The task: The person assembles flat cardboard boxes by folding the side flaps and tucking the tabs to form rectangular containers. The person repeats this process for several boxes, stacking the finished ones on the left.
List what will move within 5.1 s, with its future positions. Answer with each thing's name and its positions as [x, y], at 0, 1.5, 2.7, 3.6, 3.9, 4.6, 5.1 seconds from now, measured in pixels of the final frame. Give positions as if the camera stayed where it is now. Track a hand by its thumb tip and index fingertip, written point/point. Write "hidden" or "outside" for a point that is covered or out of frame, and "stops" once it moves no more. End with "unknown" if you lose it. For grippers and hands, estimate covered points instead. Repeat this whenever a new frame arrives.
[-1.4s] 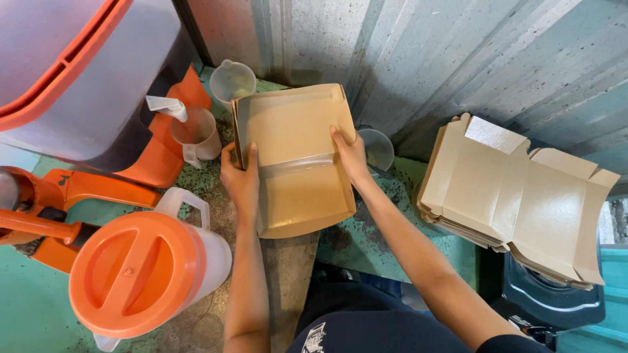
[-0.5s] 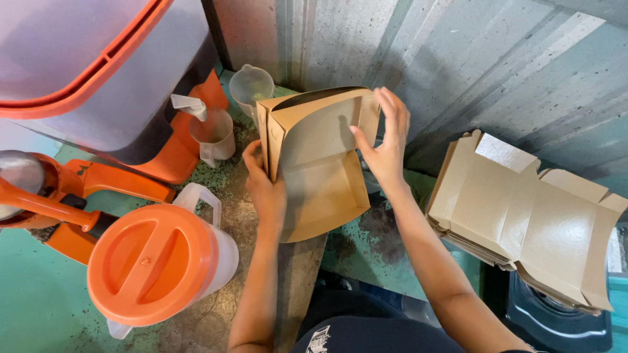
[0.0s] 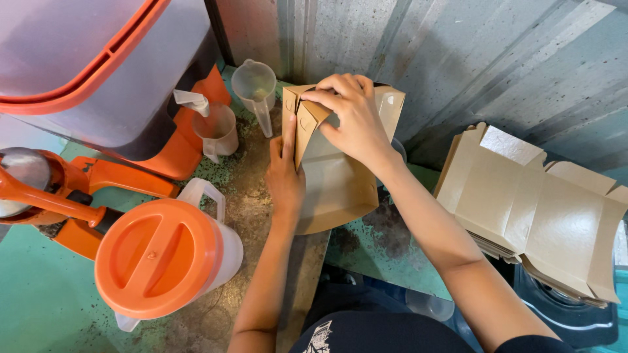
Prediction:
nested open cardboard boxes: [334, 162] [328, 161] [333, 163] [304, 158] [291, 155] [270, 146] [270, 146]
foldable cardboard box blank: [532, 209] [532, 209] [532, 209] [532, 209] [532, 209] [532, 209] [511, 208]
left hand: [293, 163]/[288, 118] [290, 141]/[267, 115] [291, 151]/[281, 133] [244, 127]/[235, 102] [234, 125]/[226, 107] [439, 207]/[432, 177] [433, 218]/[430, 190]
right hand: [322, 119]/[308, 98] [292, 140]/[287, 129] [297, 154]/[280, 121] [351, 190]/[358, 163] [352, 187]/[352, 161] [537, 254]/[552, 243] [554, 280]/[591, 284]

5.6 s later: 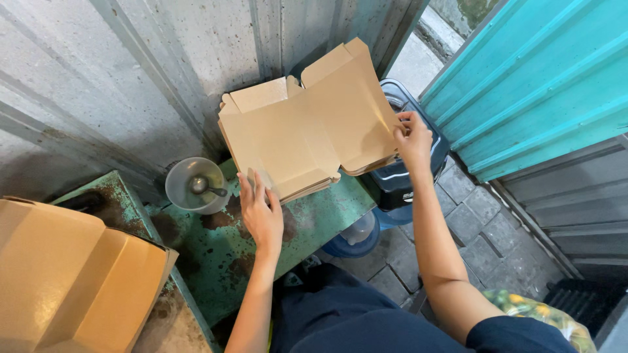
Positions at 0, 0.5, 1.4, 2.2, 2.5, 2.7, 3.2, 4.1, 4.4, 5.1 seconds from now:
foldable cardboard box blank: [312, 126] [317, 117] [312, 116] [317, 116] [317, 115] [320, 117] [320, 115] [317, 112] [314, 149] [285, 237]
left hand: [268, 189]/[256, 170] [259, 184]/[238, 163] [252, 169]/[249, 171] [261, 171]/[266, 165] [259, 172]/[267, 171] [270, 176]/[271, 171] [251, 169]/[273, 167] [273, 160]/[281, 154] [270, 189]/[266, 177] [237, 224]/[231, 201]
right hand: [394, 127]/[396, 115] [375, 136]/[371, 130] [339, 157]/[338, 154] [355, 142]/[340, 139] [349, 153]/[340, 146] [352, 142]/[335, 145] [355, 135]/[325, 139] [359, 129]/[321, 133] [353, 175]/[346, 168] [286, 200]/[278, 178]

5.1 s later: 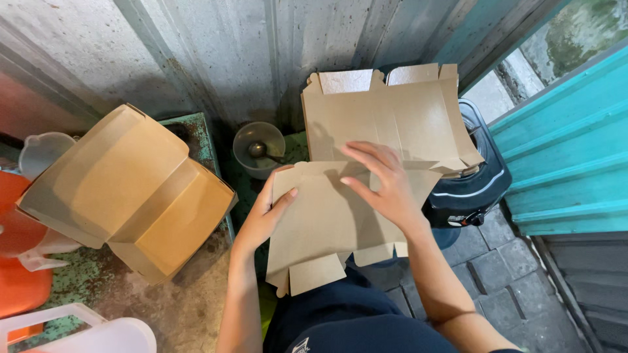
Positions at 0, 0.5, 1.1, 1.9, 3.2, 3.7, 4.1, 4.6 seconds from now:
foldable cardboard box blank: [339, 216] [340, 212] [340, 226] [336, 206] [337, 219] [329, 218] [325, 220] [333, 222]
left hand: [296, 191]/[295, 170] [291, 217]/[306, 185] [291, 213]/[309, 196] [304, 203]/[305, 192] [304, 200]/[310, 196] [308, 202]/[308, 192] stops
right hand: [351, 181]/[351, 158] [329, 207]/[321, 200] [313, 208]/[315, 215] [308, 189]/[309, 194] [310, 191]/[313, 188] [309, 189]/[315, 184] [307, 190]/[317, 186] [316, 188]/[320, 184]

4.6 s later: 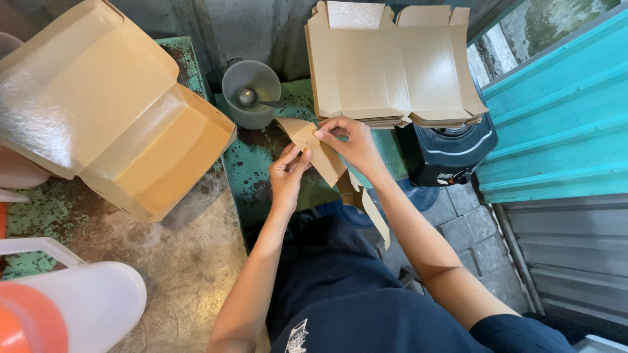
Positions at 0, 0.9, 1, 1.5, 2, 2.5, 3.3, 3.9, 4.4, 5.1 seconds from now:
foldable cardboard box blank: [334, 172] [324, 170] [325, 171] [321, 166] [323, 166] [324, 167] [324, 170] [324, 171] [325, 191] [339, 198]
left hand: [307, 153]/[305, 140] [291, 143]/[294, 137] [298, 150]/[300, 142] [313, 162]/[317, 164] [322, 170]/[324, 169] [326, 176]/[326, 173] [330, 182]/[327, 173] [334, 180]/[331, 170] [334, 174]/[338, 170] [319, 172]/[309, 140]
right hand: [319, 134]/[322, 131] [339, 183]/[335, 176] [337, 180]/[336, 173] [331, 158]/[336, 157] [340, 165]/[345, 163] [341, 170]/[347, 168] [340, 171]/[341, 165] [342, 170]/[341, 162] [344, 186]/[335, 142] [372, 165]/[365, 161]

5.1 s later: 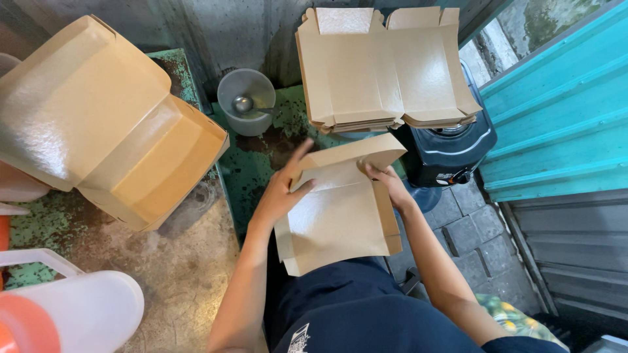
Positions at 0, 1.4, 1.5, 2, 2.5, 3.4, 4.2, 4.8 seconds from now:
foldable cardboard box blank: [337, 201] [303, 184] [306, 182] [317, 195] [313, 209] [297, 183] [293, 173] [292, 173]
left hand: [313, 177]/[303, 145] [296, 157]/[242, 139] [302, 158]/[255, 125] [308, 179]/[304, 177] [311, 201]/[307, 198] [307, 184]/[302, 183] [311, 175]/[310, 172] [308, 175]/[307, 174]
right hand: [369, 167]/[362, 164] [327, 184]/[311, 183] [334, 180]/[316, 181] [336, 175]/[328, 175] [336, 202]/[330, 189] [325, 181]/[318, 165] [327, 178]/[323, 183] [323, 180]/[327, 189]

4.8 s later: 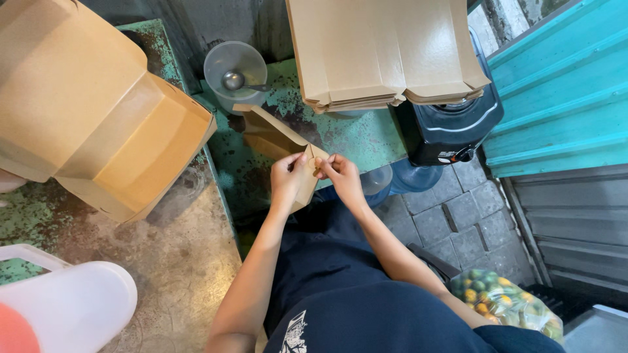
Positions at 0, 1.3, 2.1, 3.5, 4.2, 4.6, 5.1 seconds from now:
left hand: [304, 156]/[304, 154] [306, 158]/[307, 155] [310, 159]/[312, 158] [313, 159]/[317, 158] [313, 157]/[317, 158] [298, 146]/[301, 143] [325, 162]/[322, 152]
right hand: [320, 161]/[324, 169] [322, 162]/[327, 167] [331, 157]/[331, 151] [335, 166]/[326, 163] [331, 166]/[322, 164] [317, 192]/[315, 188] [340, 168]/[340, 166]

